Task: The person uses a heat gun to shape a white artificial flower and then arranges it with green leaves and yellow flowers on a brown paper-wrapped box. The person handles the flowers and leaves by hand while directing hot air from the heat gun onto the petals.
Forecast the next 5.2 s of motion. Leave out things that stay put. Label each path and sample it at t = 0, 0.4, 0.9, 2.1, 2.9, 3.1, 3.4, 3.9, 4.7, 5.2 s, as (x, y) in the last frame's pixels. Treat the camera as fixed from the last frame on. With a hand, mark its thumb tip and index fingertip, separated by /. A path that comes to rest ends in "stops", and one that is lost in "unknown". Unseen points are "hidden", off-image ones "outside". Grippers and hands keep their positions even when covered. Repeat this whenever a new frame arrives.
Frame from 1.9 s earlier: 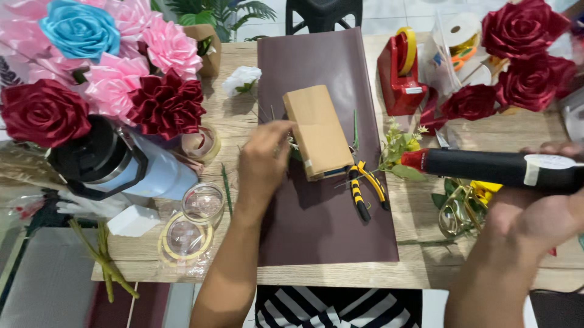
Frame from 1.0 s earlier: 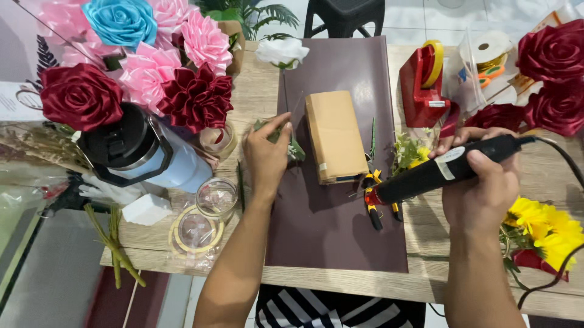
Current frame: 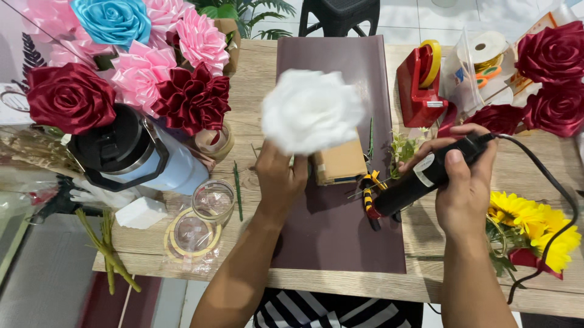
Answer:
white artificial rose: (313, 111) (368, 108) (359, 105) (361, 115) (368, 123) (371, 125) (373, 127) (365, 126) stops
black heat gun with red nozzle: (429, 175) (481, 178) (466, 173) (488, 172) (497, 168) (489, 170) (487, 168) (496, 161) (501, 169) (497, 175)
pale green flower sprig with leaves: (273, 144) (260, 140) stops
left hand: (300, 149)/(294, 139) (317, 144)/(323, 135) (319, 144)/(324, 136) (326, 145)/(328, 139) (328, 145)/(333, 142) (330, 146)/(335, 143) (330, 146)/(337, 144) (328, 146)/(336, 142) stops
right hand: (450, 150)/(455, 137) (519, 159)/(517, 143) (527, 158)/(521, 150) (527, 183)/(560, 171) (552, 181)/(579, 169) (532, 176)/(563, 167) (524, 176)/(555, 160) (548, 171)/(571, 161) (551, 179)/(578, 166) (549, 187)/(573, 167)

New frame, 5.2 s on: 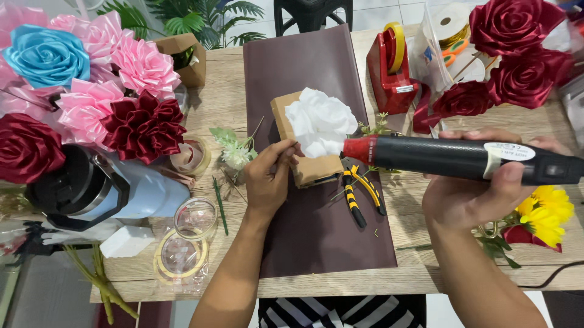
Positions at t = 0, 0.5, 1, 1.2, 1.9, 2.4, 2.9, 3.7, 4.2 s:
white artificial rose: (320, 123) (327, 131) (329, 132) (329, 132) (318, 128) (317, 135) (313, 132) (319, 138) (325, 141)
black heat gun with red nozzle: (464, 159) (465, 151) (454, 160) (452, 159) (464, 157) (465, 162) (464, 162) (460, 169) (462, 172)
left hand: (290, 150)/(296, 143) (294, 152)/(302, 148) (294, 152)/(301, 149) (295, 152)/(300, 148) (286, 149)/(291, 143) (285, 149)/(291, 150) (284, 149)/(293, 148) (287, 150)/(291, 157) (289, 150)/(298, 147)
right hand: (514, 167)/(540, 140) (517, 166)/(542, 141) (502, 170)/(524, 141) (501, 171)/(521, 142) (519, 170)/(541, 142) (510, 172)/(535, 148) (508, 173)/(533, 149) (508, 184)/(528, 157) (513, 183)/(528, 155)

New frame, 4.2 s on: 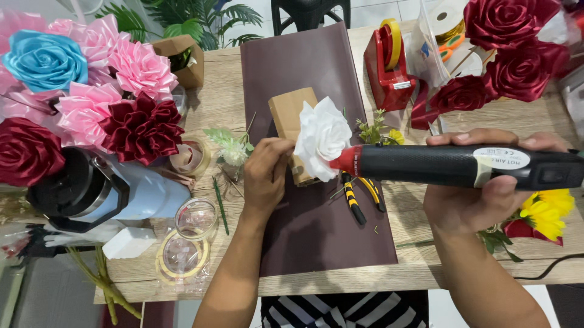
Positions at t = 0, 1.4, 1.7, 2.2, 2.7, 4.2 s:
white artificial rose: (322, 138) (329, 141) (330, 141) (328, 135) (328, 132) (329, 126)

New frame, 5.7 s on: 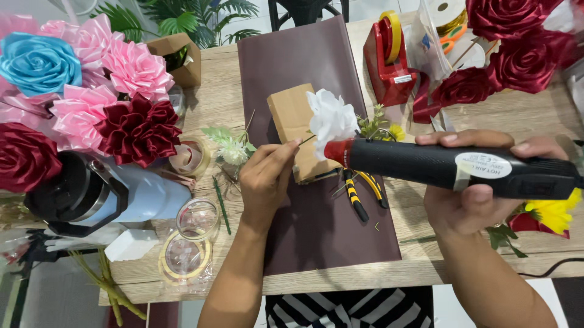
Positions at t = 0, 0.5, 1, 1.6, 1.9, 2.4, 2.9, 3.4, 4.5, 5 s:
white artificial rose: (331, 122) (333, 134) (336, 133) (333, 130) (315, 126) (322, 133) (321, 129) (315, 126) (320, 126) (310, 125)
black heat gun with red nozzle: (452, 167) (466, 143) (463, 148) (466, 151) (478, 153) (476, 154) (470, 151) (473, 149) (436, 160) (463, 155)
left hand: (291, 151)/(296, 140) (292, 150)/(299, 143) (288, 150)/(297, 139) (286, 149)/(292, 139) (280, 145)/(283, 137) (285, 145)/(285, 138) (284, 145)/(284, 139) (278, 143)/(280, 139) (282, 145)/(284, 142) (277, 144)/(278, 141)
right hand: (486, 189)/(517, 154) (528, 147)/(535, 116) (515, 157)/(536, 125) (516, 165)/(538, 135) (556, 160)/(556, 125) (553, 160)/(551, 131) (538, 156)/(547, 129) (543, 155)/(550, 127) (482, 171)/(498, 141) (528, 162)/(536, 135)

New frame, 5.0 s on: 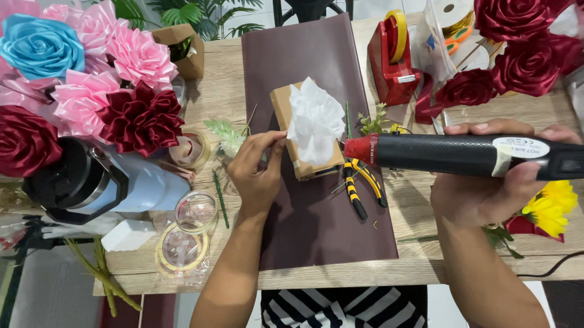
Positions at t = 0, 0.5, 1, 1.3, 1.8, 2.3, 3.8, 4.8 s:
white artificial rose: (315, 121) (315, 127) (303, 116) (313, 120) (322, 129) (326, 129) (310, 136) (312, 153)
black heat gun with red nozzle: (467, 156) (470, 150) (476, 150) (470, 153) (466, 154) (457, 158) (476, 155) (482, 173)
left hand: (281, 138)/(282, 136) (286, 141)/(287, 138) (278, 140)/(279, 136) (283, 139)/(284, 137) (289, 142)/(291, 140) (293, 142)/(294, 139) (275, 145)/(284, 138) (277, 161)/(292, 140)
right hand: (533, 164)/(541, 139) (533, 162)/(549, 129) (546, 160)/(560, 127) (540, 167)/(548, 132) (525, 162)/(534, 135) (503, 169)/(518, 140) (550, 161)/(554, 131) (548, 206)/(558, 159)

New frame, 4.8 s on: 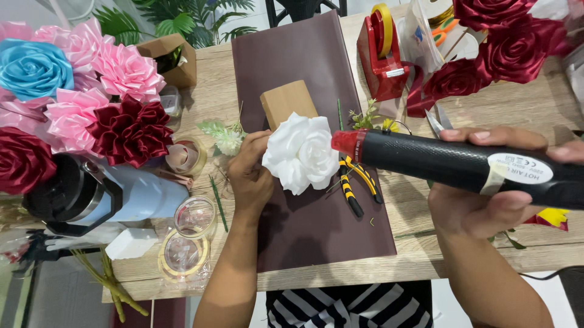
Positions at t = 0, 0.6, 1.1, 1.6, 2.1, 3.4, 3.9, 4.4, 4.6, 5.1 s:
white artificial rose: (300, 153) (304, 159) (285, 137) (290, 136) (294, 138) (298, 139) (290, 136) (293, 135) (293, 140) (264, 125)
black heat gun with red nozzle: (464, 165) (455, 167) (457, 159) (453, 151) (449, 156) (440, 165) (448, 161) (442, 160) (443, 160) (464, 149)
left hand: (267, 163)/(280, 142) (284, 153)/(284, 142) (267, 148)/(269, 143) (265, 147)/(273, 139) (266, 143)/(273, 141) (271, 144)/(273, 140) (262, 143)/(264, 136) (265, 143)/(269, 141) (264, 145)/(269, 141) (243, 144)/(247, 138)
right hand: (528, 196)/(539, 146) (497, 194)/(524, 158) (502, 186)/(514, 148) (527, 166)/(542, 125) (524, 169)/(528, 128) (498, 181)/(510, 143) (520, 179)/(515, 135) (503, 177)/(519, 137) (503, 178)/(517, 140) (541, 172)/(506, 129)

